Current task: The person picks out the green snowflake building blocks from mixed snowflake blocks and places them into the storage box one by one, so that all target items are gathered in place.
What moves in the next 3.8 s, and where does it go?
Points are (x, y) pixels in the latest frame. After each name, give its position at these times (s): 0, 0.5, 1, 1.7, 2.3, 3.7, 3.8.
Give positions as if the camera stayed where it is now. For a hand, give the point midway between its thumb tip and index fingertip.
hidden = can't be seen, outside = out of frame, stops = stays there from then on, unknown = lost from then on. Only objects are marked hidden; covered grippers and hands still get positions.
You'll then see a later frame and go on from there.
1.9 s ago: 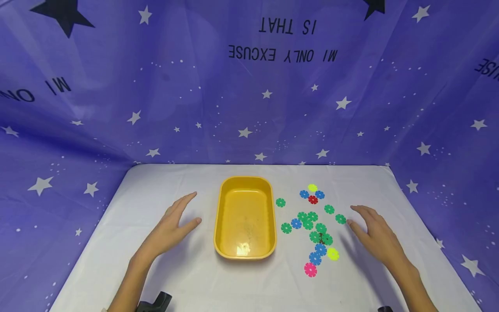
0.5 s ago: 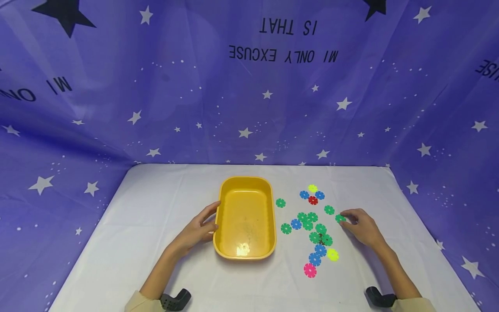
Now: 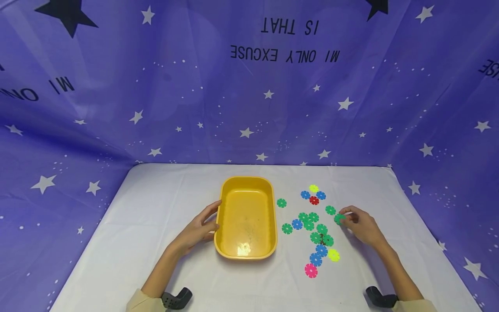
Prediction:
green snowflake block: (339, 219) (304, 216) (263, 223) (240, 227) (231, 241) stops
right hand: (340, 218) (308, 214) (263, 220) (240, 227) (231, 241) stops

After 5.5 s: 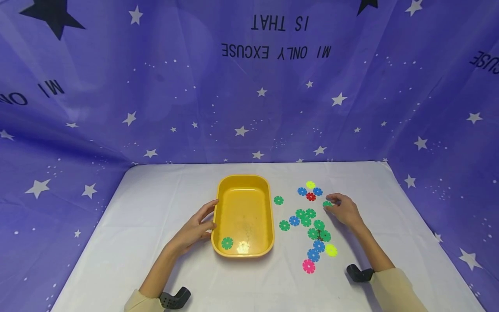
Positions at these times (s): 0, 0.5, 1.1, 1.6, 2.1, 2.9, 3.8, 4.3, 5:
green snowflake block: (327, 205) (329, 205) (318, 202) (274, 208) (246, 214) (230, 227) (228, 231) stops
right hand: (326, 204) (329, 207) (318, 201) (274, 206) (245, 214) (230, 227) (227, 230) (229, 219) (279, 191)

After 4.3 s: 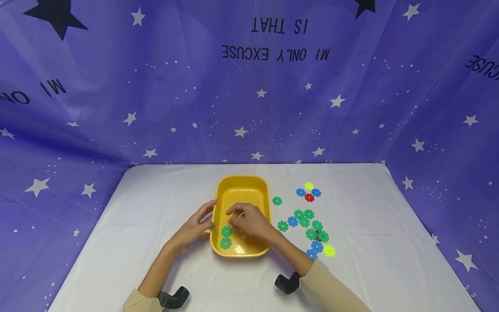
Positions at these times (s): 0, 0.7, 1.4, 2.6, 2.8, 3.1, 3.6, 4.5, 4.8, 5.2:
green snowflake block: (277, 201) (277, 201) (276, 201) (268, 191) (253, 196) (239, 203) (229, 211) (227, 219) stops
right hand: (228, 219) (278, 191) (276, 200) (269, 189) (254, 194) (239, 201) (228, 210) (227, 218) stops

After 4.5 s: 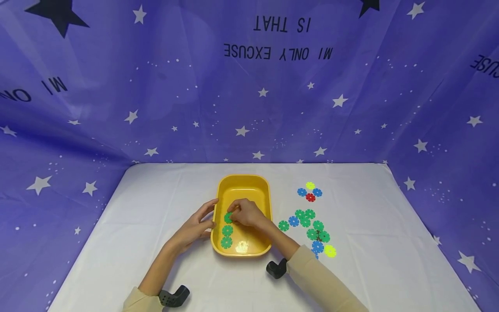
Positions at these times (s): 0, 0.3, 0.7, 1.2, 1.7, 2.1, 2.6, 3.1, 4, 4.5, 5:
green snowflake block: (318, 225) (318, 225) (318, 225) (318, 225) (318, 225) (318, 225) (319, 225) (318, 225) (289, 209) (251, 208) (236, 204)
right hand: (228, 217) (227, 218) (227, 218) (226, 216) (258, 206) (311, 212) (318, 226) (318, 227) (289, 208) (250, 206) (235, 203)

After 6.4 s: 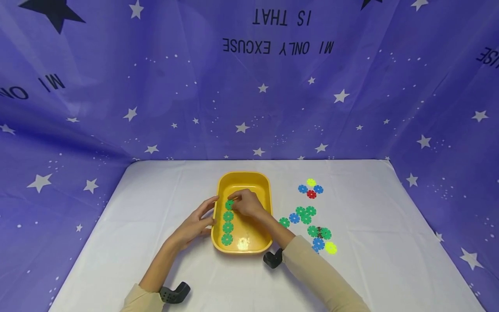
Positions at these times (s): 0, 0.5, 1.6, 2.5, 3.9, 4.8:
green snowflake block: (284, 223) (284, 223) (284, 223) (284, 223) (285, 222) (264, 189)
right hand: (229, 204) (228, 204) (242, 192) (286, 216) (283, 223) (263, 186)

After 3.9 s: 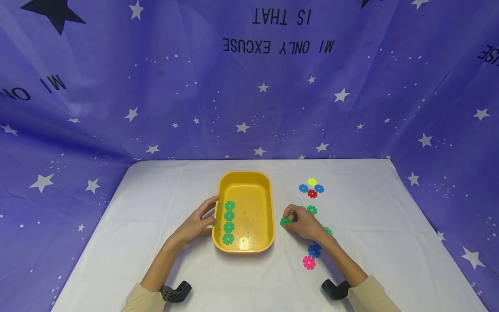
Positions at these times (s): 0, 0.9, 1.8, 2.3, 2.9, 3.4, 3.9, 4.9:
green snowflake block: (285, 222) (264, 188) (236, 181) (231, 187) (231, 191) stops
right hand: (284, 222) (263, 185) (234, 179) (230, 184) (230, 190) (229, 192) (229, 192) (233, 178)

